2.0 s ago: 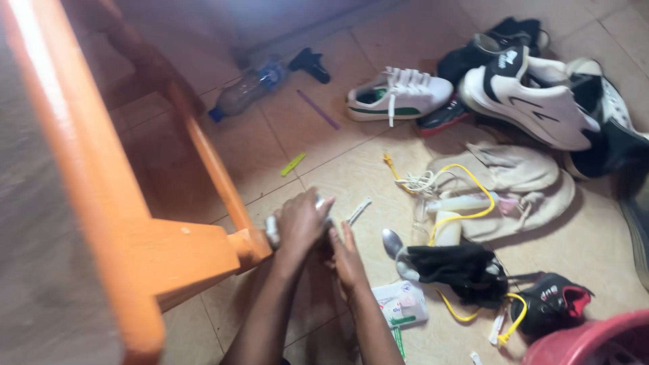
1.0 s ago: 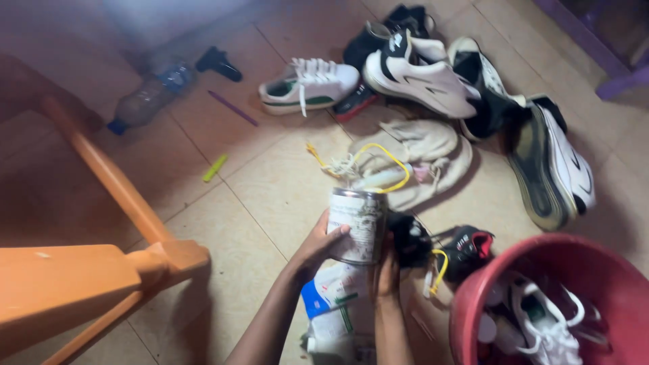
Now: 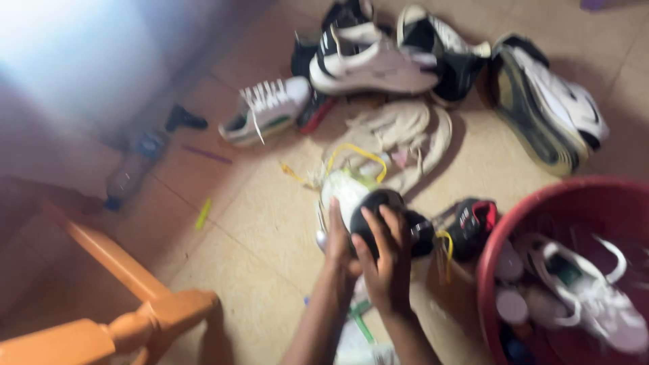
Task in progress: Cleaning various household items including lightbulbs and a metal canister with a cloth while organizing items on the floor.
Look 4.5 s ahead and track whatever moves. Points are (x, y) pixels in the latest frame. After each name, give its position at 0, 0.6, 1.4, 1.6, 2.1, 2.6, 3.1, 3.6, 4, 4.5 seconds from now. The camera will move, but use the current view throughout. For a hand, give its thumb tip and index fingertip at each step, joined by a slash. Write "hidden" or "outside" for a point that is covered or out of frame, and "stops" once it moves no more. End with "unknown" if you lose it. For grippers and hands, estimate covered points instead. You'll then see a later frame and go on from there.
metal coin-slot tin can: (359, 206) (370, 207) (351, 200) (358, 194) (363, 199) (372, 186) (382, 154) (383, 169) (386, 186) (402, 173)
black and white cloth: (377, 220) (399, 220) (375, 238) (375, 247) (385, 241) (376, 232) (384, 231) (394, 157) (397, 157) (423, 158)
left hand: (329, 201)/(364, 198) (348, 206)/(382, 202) (323, 196)/(354, 190) (320, 193)/(360, 188) (322, 197)/(366, 190) (337, 183)/(380, 181) (361, 160)/(374, 153) (390, 172)/(372, 149) (390, 212)/(366, 158) (414, 205)/(394, 137)
right hand: (364, 239)/(370, 215) (390, 240)/(388, 216) (382, 253)/(374, 236) (394, 256)/(383, 242) (394, 233)/(404, 225) (386, 227)/(394, 211) (407, 222)/(408, 210) (419, 164)/(420, 153) (419, 152)/(416, 142) (423, 167)/(429, 152)

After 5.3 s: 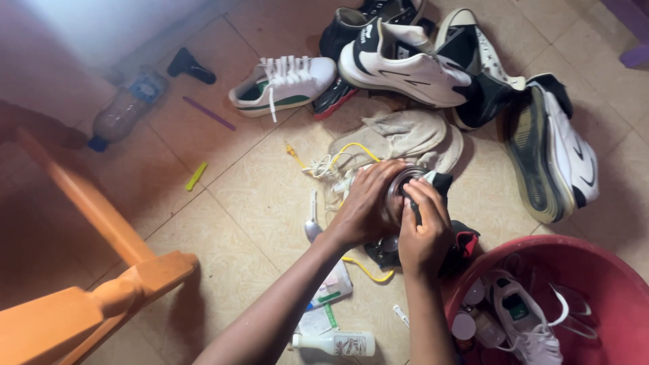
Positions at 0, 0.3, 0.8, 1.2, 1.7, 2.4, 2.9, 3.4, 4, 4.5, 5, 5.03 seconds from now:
metal coin-slot tin can: (400, 193) (396, 184) (395, 203) (407, 180) (416, 181) (432, 169) (431, 176) (431, 177) (371, 148) (361, 163) (358, 164) (356, 166)
black and white cloth: (434, 193) (427, 197) (443, 187) (426, 200) (433, 207) (447, 187) (447, 197) (447, 196) (407, 166) (408, 165) (406, 172) (403, 173)
left hand: (404, 216)/(402, 164) (399, 210)/(385, 156) (400, 226)/(398, 174) (396, 203)/(398, 154) (408, 209)/(407, 159) (415, 191)/(418, 149) (411, 192)/(418, 154) (405, 194)/(412, 157) (364, 165)/(344, 134) (369, 181)/(341, 148) (362, 185)/(334, 152) (360, 186)/(332, 154)
right hand: (406, 202)/(406, 186) (403, 210)/(403, 196) (414, 199)/(416, 185) (395, 217)/(393, 204) (400, 218)/(402, 205) (412, 192)/(423, 175) (408, 201)/(422, 181) (410, 195)/(420, 176) (371, 173)/(380, 150) (373, 171)/(380, 150) (373, 179)/(378, 160) (370, 180)/(375, 162)

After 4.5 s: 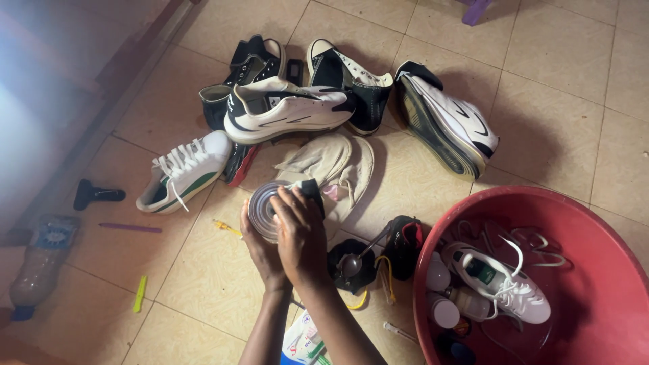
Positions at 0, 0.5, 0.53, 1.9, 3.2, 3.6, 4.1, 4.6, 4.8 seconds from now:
metal coin-slot tin can: (272, 210) (271, 211) (270, 214) (285, 227) (288, 233) (277, 223) (281, 216) (288, 224) (293, 225)
black and white cloth: (306, 198) (308, 204) (306, 207) (322, 233) (310, 263) (320, 259) (323, 244) (322, 239) (340, 263)
left hand: (287, 222)/(245, 207) (285, 228)/(243, 212) (283, 229)/(242, 214) (244, 214)/(273, 203) (245, 226)/(273, 208) (231, 220)/(261, 198) (235, 218)/(267, 198) (242, 217)/(278, 203) (249, 218)/(284, 205)
right hand: (278, 218)/(275, 196) (281, 224)/(278, 205) (280, 227)/(276, 208) (327, 218)/(324, 211) (306, 258)/(305, 250) (321, 240)/(323, 231) (311, 235)/(314, 227) (310, 227)/(312, 218) (299, 231)/(301, 223)

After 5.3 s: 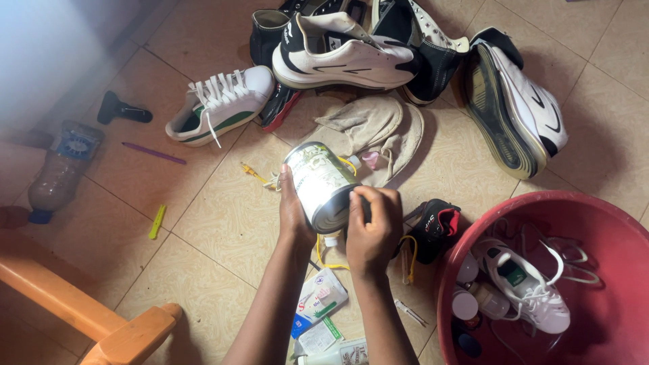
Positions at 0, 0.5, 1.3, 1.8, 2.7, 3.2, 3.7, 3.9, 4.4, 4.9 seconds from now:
metal coin-slot tin can: (322, 187) (326, 182) (325, 180) (341, 214) (330, 198) (329, 208) (341, 186) (346, 187) (342, 190) (349, 192)
black and white cloth: (365, 211) (344, 239) (364, 190) (380, 210) (368, 193) (365, 218) (387, 218) (389, 194) (377, 205) (393, 199)
left hand: (281, 167)/(311, 160) (277, 165)/(308, 153) (318, 174)/(293, 154) (319, 206)/(319, 162) (333, 192)/(314, 168) (287, 184)/(329, 179) (298, 183)/(342, 179) (301, 184)/(347, 182) (299, 183)/(336, 182) (301, 181)/(345, 182)
right hand: (354, 194)/(360, 189) (359, 218)/(361, 219) (353, 213)/(369, 185) (396, 201)/(380, 184) (346, 210)/(358, 181) (373, 203)/(369, 181) (392, 216)/(404, 203) (385, 197)/(388, 185) (334, 212)/(330, 200) (379, 198)/(390, 177)

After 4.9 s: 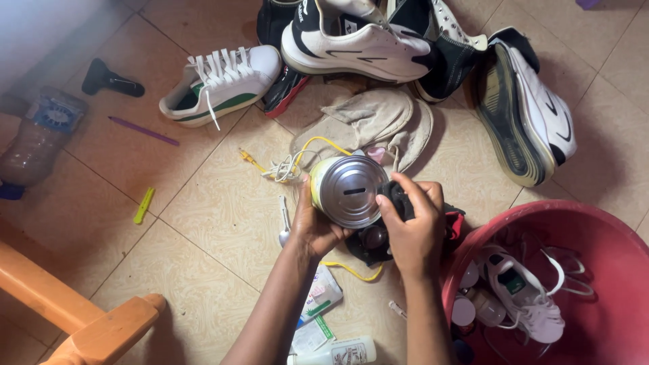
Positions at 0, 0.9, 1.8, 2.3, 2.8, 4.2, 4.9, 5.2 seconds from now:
metal coin-slot tin can: (349, 190) (347, 199) (344, 200) (339, 202) (335, 213) (363, 158) (363, 160) (359, 150)
black and white cloth: (398, 201) (401, 209) (398, 213) (380, 227) (382, 222) (411, 194) (375, 176) (392, 177)
left hand: (300, 175)/(345, 179) (302, 182)/(338, 181) (300, 177)/(333, 178) (305, 175)/(331, 181) (295, 186)/(323, 187) (373, 194)/(346, 125) (377, 192)/(354, 129) (371, 181)/(339, 119)
right hand: (383, 199)/(396, 178) (390, 196)/(398, 191) (385, 201)/(393, 198) (372, 199)/(375, 190) (369, 209)/(375, 202) (406, 190)/(421, 175) (383, 171)/(383, 158) (367, 182)/(366, 172)

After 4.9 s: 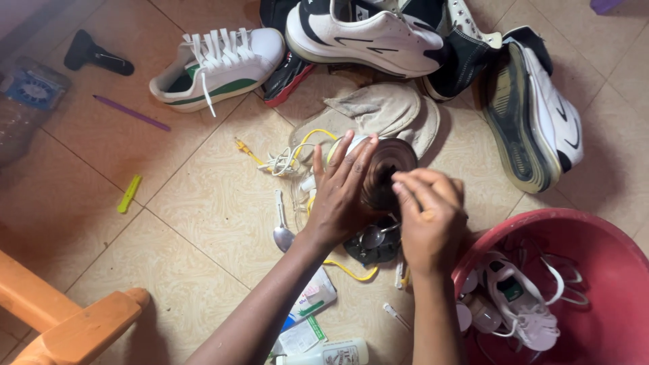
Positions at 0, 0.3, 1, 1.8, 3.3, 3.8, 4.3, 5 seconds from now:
metal coin-slot tin can: (377, 171) (373, 160) (351, 182) (367, 225) (537, 279) (551, 321) (559, 356) outside
black and white cloth: (389, 190) (409, 193) (397, 200) (404, 197) (376, 208) stops
left hand: (389, 206)/(370, 137) (383, 193)/(355, 125) (369, 221)/(307, 154) (383, 285)/(331, 188) (500, 266)/(525, 236) (538, 316)/(556, 292) (564, 353)/(576, 333) outside
right hand: (399, 185)/(401, 172) (380, 196)/(381, 186) (402, 196)/(405, 175) (380, 226)/(385, 202) (483, 293)/(507, 294) (489, 333)/(513, 353) outside/(536, 343) outside

